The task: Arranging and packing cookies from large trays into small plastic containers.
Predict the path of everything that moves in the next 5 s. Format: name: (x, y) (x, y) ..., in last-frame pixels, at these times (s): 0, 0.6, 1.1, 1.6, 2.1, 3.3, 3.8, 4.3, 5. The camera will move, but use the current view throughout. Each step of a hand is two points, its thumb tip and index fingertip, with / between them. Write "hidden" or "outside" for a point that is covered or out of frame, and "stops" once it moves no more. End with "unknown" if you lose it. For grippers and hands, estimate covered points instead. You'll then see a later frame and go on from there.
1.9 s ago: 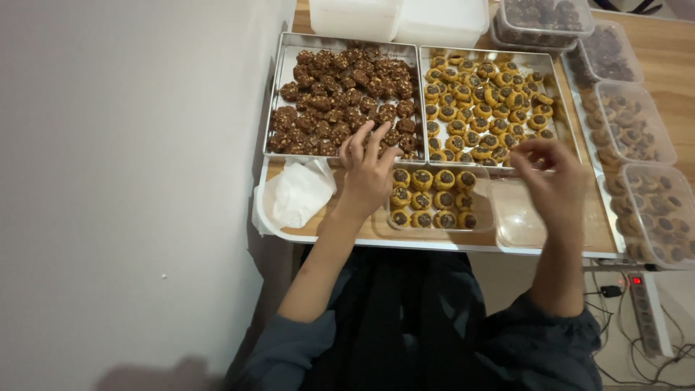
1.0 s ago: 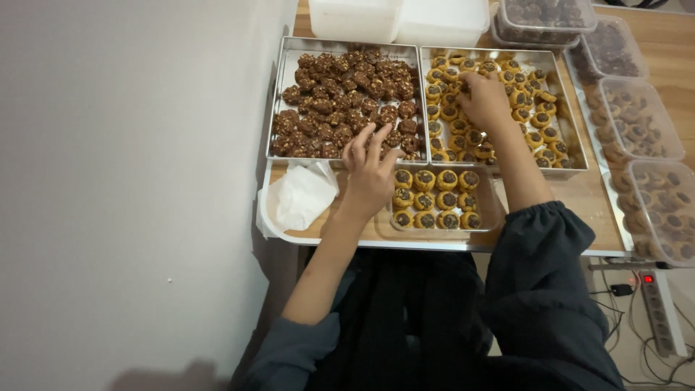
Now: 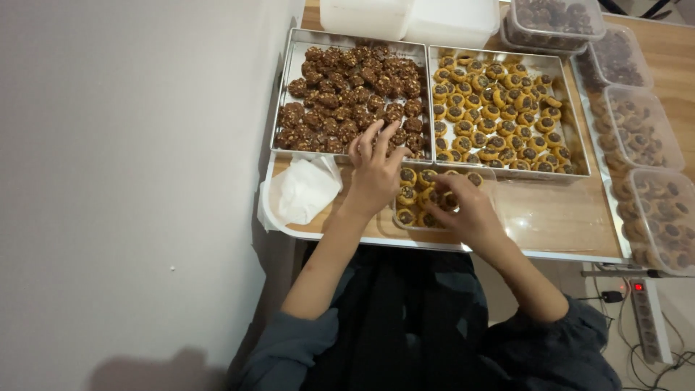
yellow chocolate-filled cookie: hidden hidden hidden hidden hidden hidden (515, 96) (503, 120) (450, 201)
right hand: (424, 209)/(431, 179) (420, 208)/(428, 179) (433, 213)/(445, 182) (452, 196)/(469, 172) (508, 203)/(521, 191) (535, 108)/(545, 102) (510, 101)/(523, 97) (495, 127)/(510, 113) (446, 209)/(454, 190)

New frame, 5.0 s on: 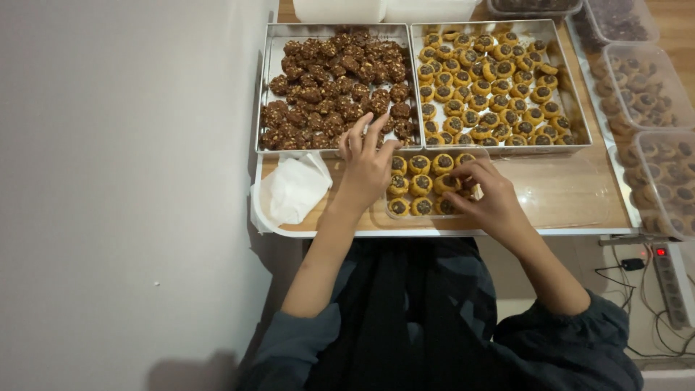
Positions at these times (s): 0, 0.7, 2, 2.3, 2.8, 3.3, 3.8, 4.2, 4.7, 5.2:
yellow chocolate-filled cookie: hidden hidden (436, 72) (480, 147) (474, 186) stops
left hand: (391, 145)/(396, 147) (399, 139)/(401, 136) (446, 80)/(427, 68) (475, 157)/(472, 134) (463, 193)/(478, 167) (464, 192)/(475, 171) (448, 184)/(444, 168) (448, 199)/(439, 176) (414, 167)/(405, 158) (388, 162)/(387, 150)
right hand: (441, 195)/(447, 174) (471, 178)/(479, 162) (510, 164)/(516, 151) (495, 171)/(528, 141) (498, 191)/(505, 168) (506, 190)/(510, 173) (490, 196)/(493, 178) (457, 214)/(472, 185) (456, 224)/(485, 178) (467, 210)/(495, 172)

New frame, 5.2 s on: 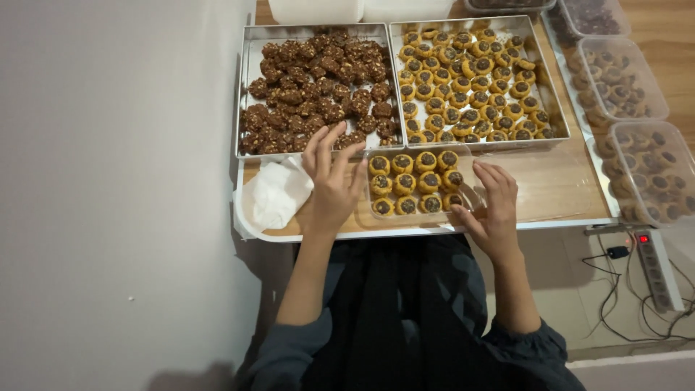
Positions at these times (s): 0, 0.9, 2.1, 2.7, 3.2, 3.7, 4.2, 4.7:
left hand: (367, 157)/(365, 145) (368, 156)/(368, 147) (371, 162)/(373, 153) (371, 162)/(373, 156) (371, 164)/(374, 155) (372, 165)/(376, 157) (387, 174)/(390, 171) (396, 189)/(399, 180)
right hand: (447, 204)/(474, 165) (449, 181)/(457, 153) (469, 66)/(469, 56) (474, 72)/(469, 54) (471, 72)/(470, 53) (471, 74)/(468, 53) (470, 70)/(471, 52) (472, 64)/(482, 43)

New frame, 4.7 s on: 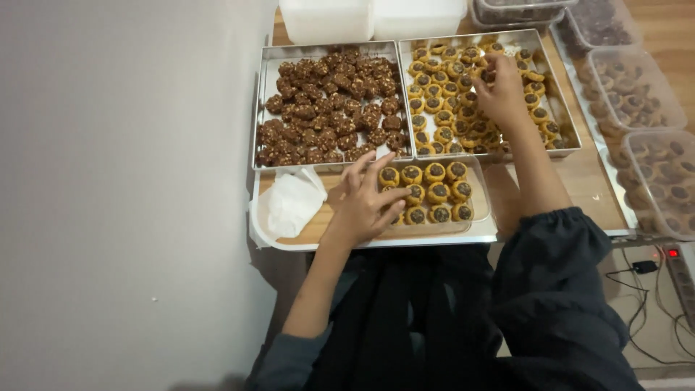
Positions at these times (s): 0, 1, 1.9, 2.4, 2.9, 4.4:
yellow chocolate-filled cookie: (483, 74) (495, 76) (407, 199) (430, 194) (397, 214) (392, 213)
left hand: (405, 201)/(407, 192) (404, 207)/(410, 192) (381, 185)/(389, 175) stops
right hand: (477, 79)/(486, 59) (488, 75)/(502, 57) (402, 217)/(400, 178) (420, 206)/(432, 176) (396, 229)/(392, 199) (420, 215)/(405, 198)

